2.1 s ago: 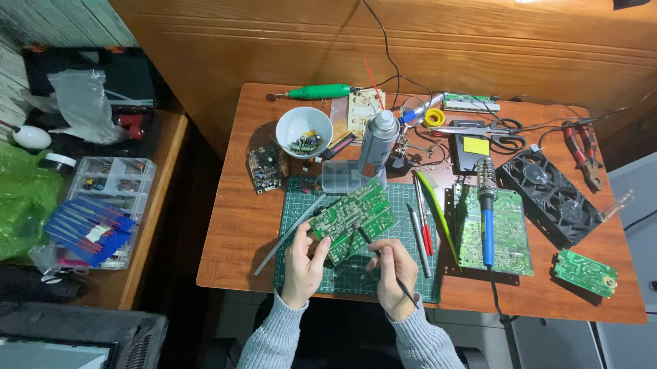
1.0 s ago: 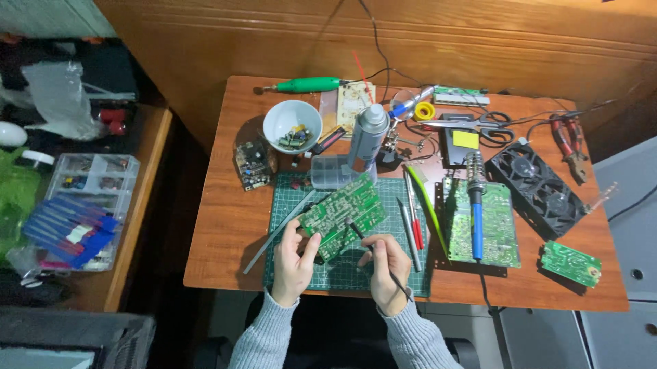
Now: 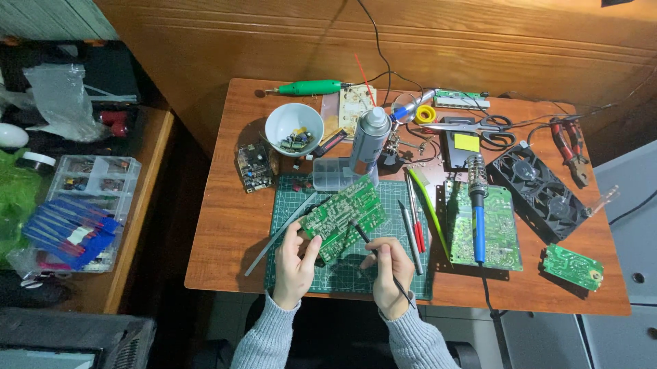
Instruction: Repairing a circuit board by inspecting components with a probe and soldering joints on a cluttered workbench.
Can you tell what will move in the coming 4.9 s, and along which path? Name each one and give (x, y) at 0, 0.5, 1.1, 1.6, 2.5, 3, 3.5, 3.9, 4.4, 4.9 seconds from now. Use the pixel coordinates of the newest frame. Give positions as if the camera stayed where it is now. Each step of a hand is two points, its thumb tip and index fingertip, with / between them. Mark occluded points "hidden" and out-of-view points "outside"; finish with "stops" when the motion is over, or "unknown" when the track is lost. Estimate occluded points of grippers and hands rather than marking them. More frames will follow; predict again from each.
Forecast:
right hand: (386, 244)/(367, 250) (385, 242)/(369, 246) (381, 242)/(366, 246) (377, 246)/(365, 249) (377, 246)/(364, 250) (376, 246)/(363, 250) (370, 247)/(358, 251) stops

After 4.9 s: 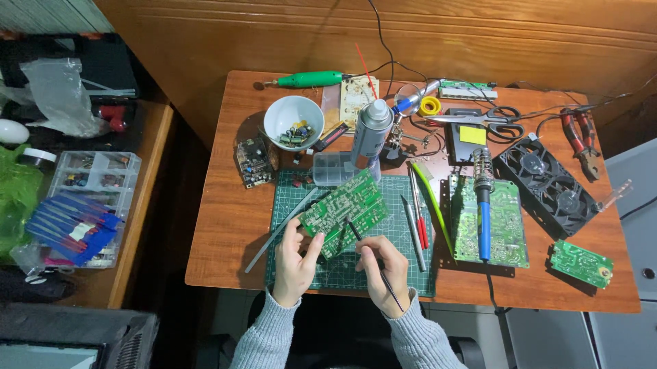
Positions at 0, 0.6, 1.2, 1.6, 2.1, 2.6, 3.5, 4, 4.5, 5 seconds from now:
thin black probe tool: (376, 265) (379, 264) (385, 261) (388, 267) (380, 263) (386, 260) (387, 258) (381, 255) stops
right hand: (367, 246)/(357, 249) (373, 244)/(359, 247) (383, 241)/(368, 244) (384, 242)/(367, 259) (370, 243)/(367, 254) (380, 238)/(372, 247) (381, 237)/(374, 243) (373, 239)/(372, 239) (370, 240)/(373, 236) (371, 241)/(368, 243)

